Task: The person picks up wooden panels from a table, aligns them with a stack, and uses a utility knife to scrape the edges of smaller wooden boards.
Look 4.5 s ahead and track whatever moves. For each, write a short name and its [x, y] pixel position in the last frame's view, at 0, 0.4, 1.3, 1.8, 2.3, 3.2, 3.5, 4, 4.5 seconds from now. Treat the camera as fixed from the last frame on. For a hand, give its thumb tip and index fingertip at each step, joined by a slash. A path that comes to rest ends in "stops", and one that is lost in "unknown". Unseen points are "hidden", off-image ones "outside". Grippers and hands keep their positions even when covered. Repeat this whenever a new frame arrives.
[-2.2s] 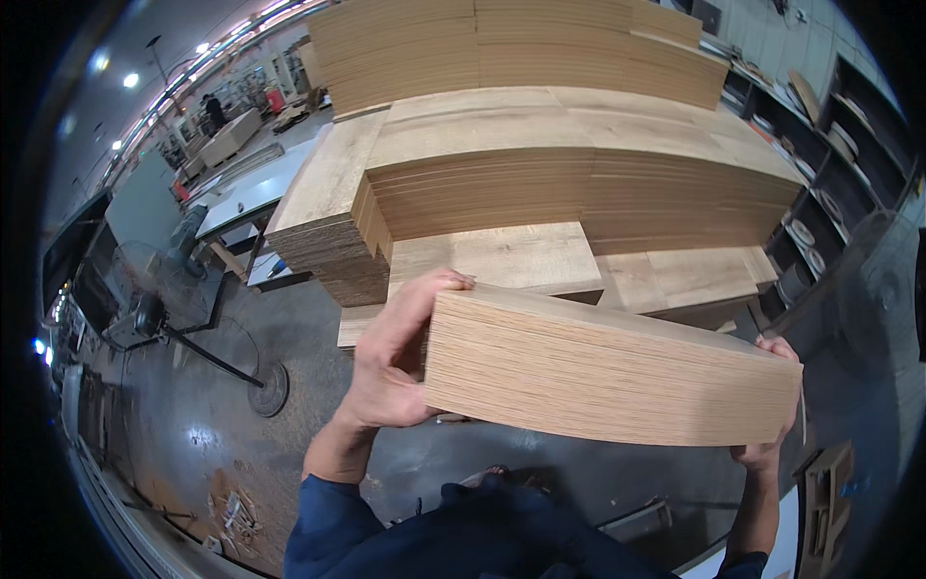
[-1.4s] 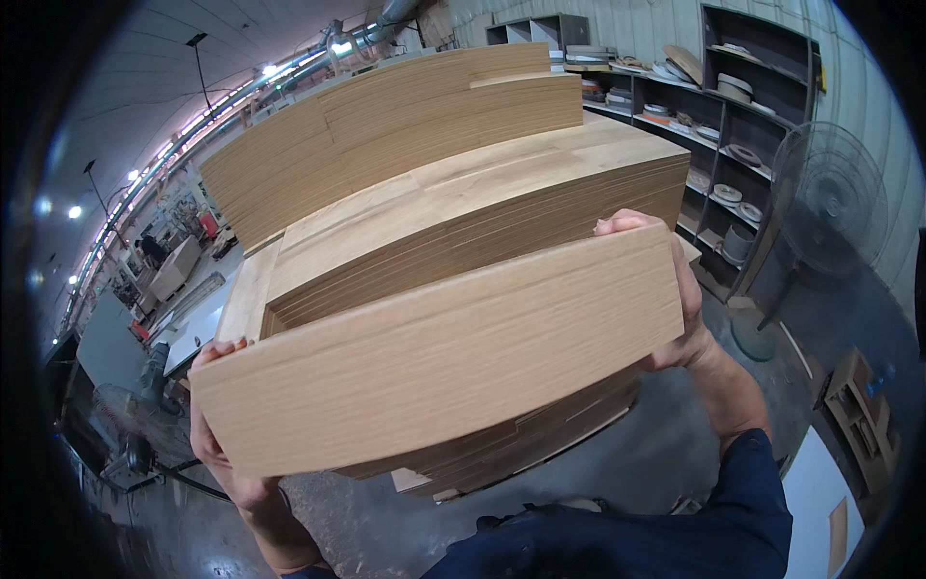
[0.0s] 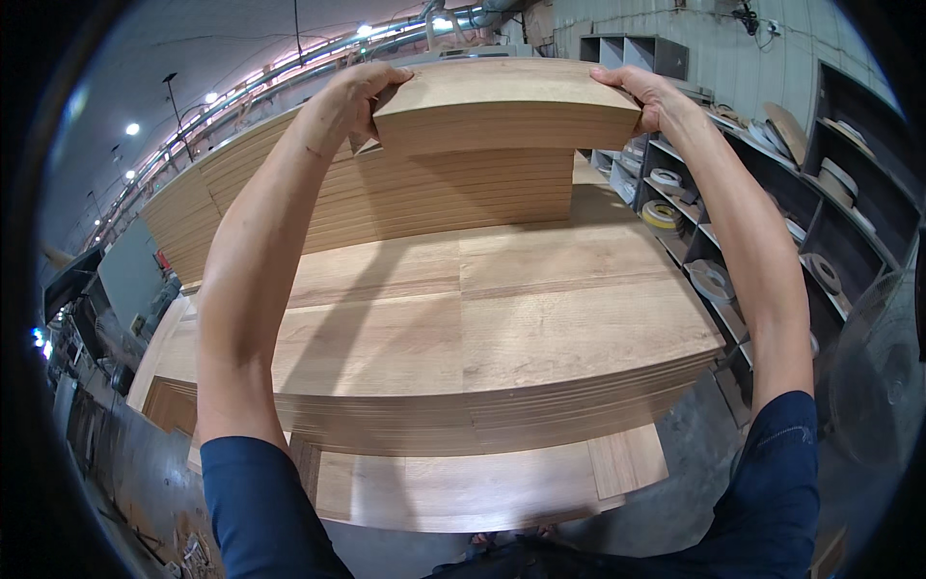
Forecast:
bundle of wooden panels: [506, 110] [507, 112] [486, 106] [488, 105] [488, 102] [489, 98] [488, 106] [476, 118] [459, 112]
left hand: [408, 68]/[410, 90] [454, 65]/[421, 56] [506, 138]/[484, 67] [503, 132]/[474, 64] [496, 117]/[462, 60] [479, 115]/[441, 58] [472, 119]/[434, 60] [471, 170]/[448, 101] [469, 189]/[453, 119]
right hand: [590, 66]/[592, 88] [582, 72]/[587, 98] [604, 55]/[565, 78] [600, 52]/[562, 78] [593, 46]/[559, 75] [585, 50]/[559, 78] [595, 54]/[555, 80] [603, 56]/[548, 77] [595, 66]/[536, 86]

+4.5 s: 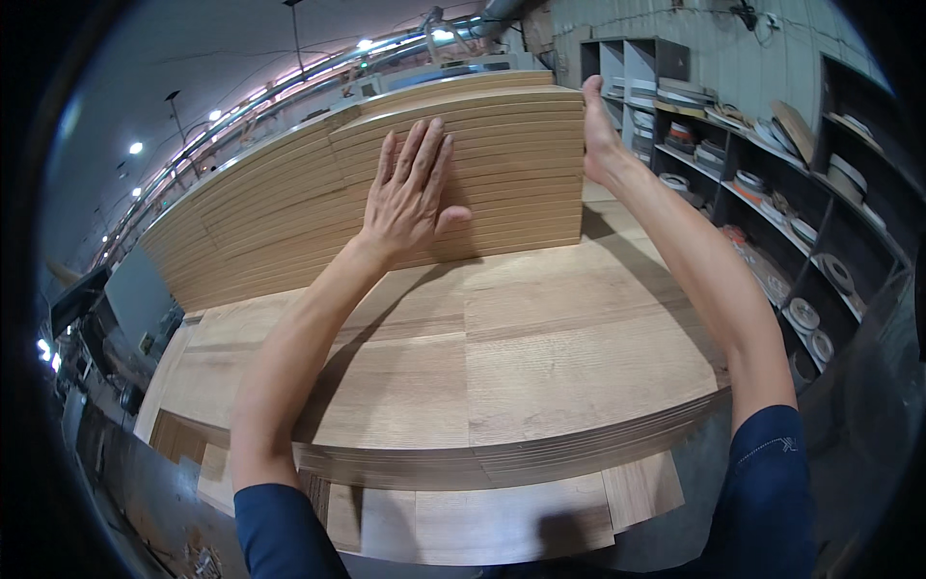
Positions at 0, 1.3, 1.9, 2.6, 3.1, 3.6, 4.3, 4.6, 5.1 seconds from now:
left hand: [471, 218]/[450, 142] [441, 347]/[413, 301] [404, 396]/[382, 361] outside outside unknown
right hand: [600, 76]/[539, 100] [734, 381]/[709, 371] [666, 433]/[652, 435] [611, 541]/[613, 551] [551, 572]/[558, 576] [505, 576]/outside outside [424, 575]/[434, 577] outside

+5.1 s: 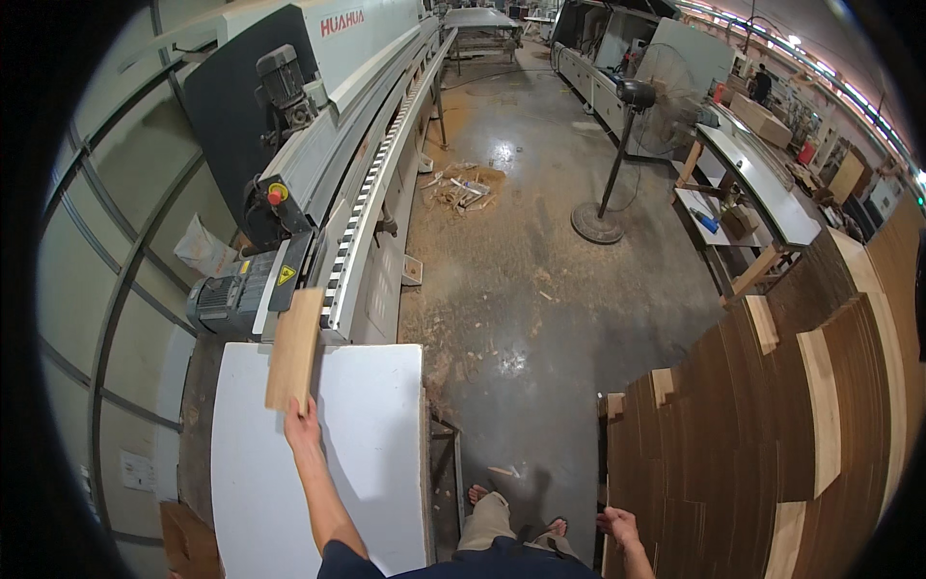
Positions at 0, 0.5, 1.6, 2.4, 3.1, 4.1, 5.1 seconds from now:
single light wood panel: [295, 349] [580, 452] hidden hidden hidden hidden hidden
left hand: [290, 399]/[293, 396] [488, 511]/[486, 484] unknown
right hand: [607, 507]/[601, 512] [650, 462]/[622, 441] unknown

